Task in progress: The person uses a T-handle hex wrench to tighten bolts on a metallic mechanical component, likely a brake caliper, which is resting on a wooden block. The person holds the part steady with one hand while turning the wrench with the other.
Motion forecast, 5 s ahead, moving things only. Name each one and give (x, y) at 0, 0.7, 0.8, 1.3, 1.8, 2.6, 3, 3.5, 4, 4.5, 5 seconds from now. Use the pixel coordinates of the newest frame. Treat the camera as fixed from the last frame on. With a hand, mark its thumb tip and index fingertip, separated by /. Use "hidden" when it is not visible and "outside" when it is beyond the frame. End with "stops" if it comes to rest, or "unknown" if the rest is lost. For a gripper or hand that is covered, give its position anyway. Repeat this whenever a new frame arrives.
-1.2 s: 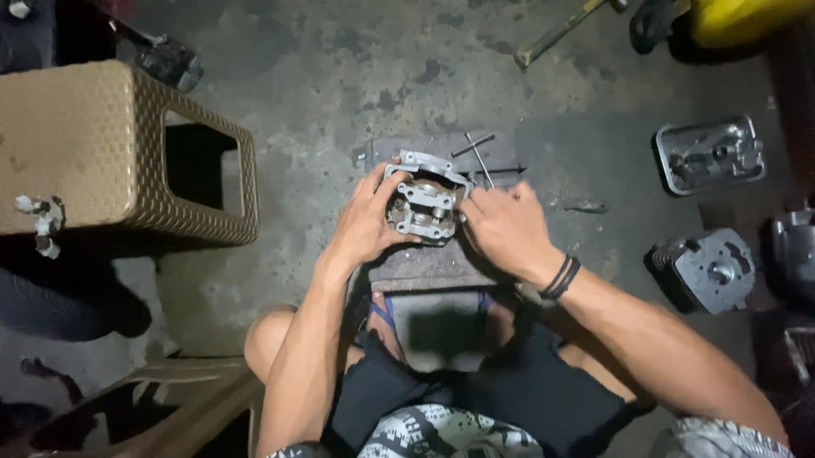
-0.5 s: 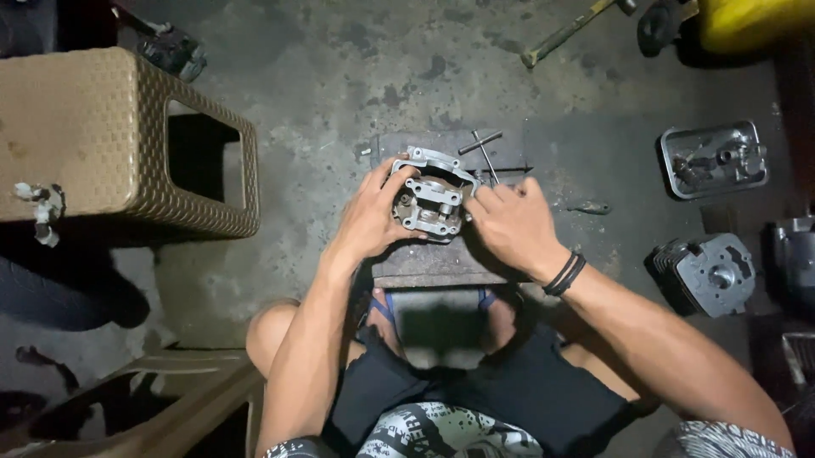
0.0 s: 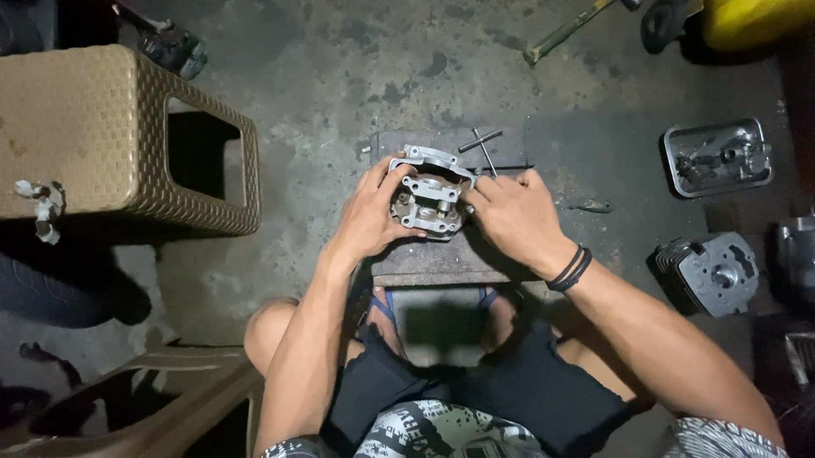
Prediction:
small metal wrench: hidden (469, 214) (469, 213) (475, 213) (475, 210) hidden hidden (468, 201) (498, 171) (485, 199) (477, 210)
right hand: (475, 208)/(473, 198) (472, 223)/(472, 211) (473, 211)/(474, 204) (479, 216)/(481, 206) (480, 212)/(480, 201) (476, 208)/(475, 204) (481, 207)/(481, 200) (472, 215)/(474, 204) (495, 171)/(493, 158) (493, 201)/(498, 196) (482, 217)/(488, 207)

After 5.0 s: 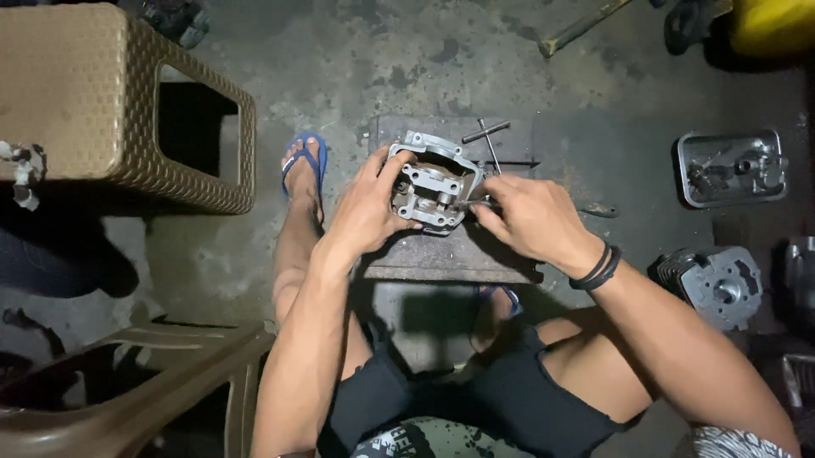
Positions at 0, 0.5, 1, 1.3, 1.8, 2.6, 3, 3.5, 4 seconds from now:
small metal wrench: (476, 202) (466, 203) hidden hidden hidden hidden (458, 202) (469, 195) (482, 187)
right hand: (481, 211)/(487, 199) (467, 216)/(485, 210) (474, 197)/(496, 200) (476, 190)/(489, 194) (475, 191)/(489, 191) (471, 194)/(485, 197) (467, 211)/(477, 208) (472, 193)/(480, 197) (493, 195)/(493, 180)

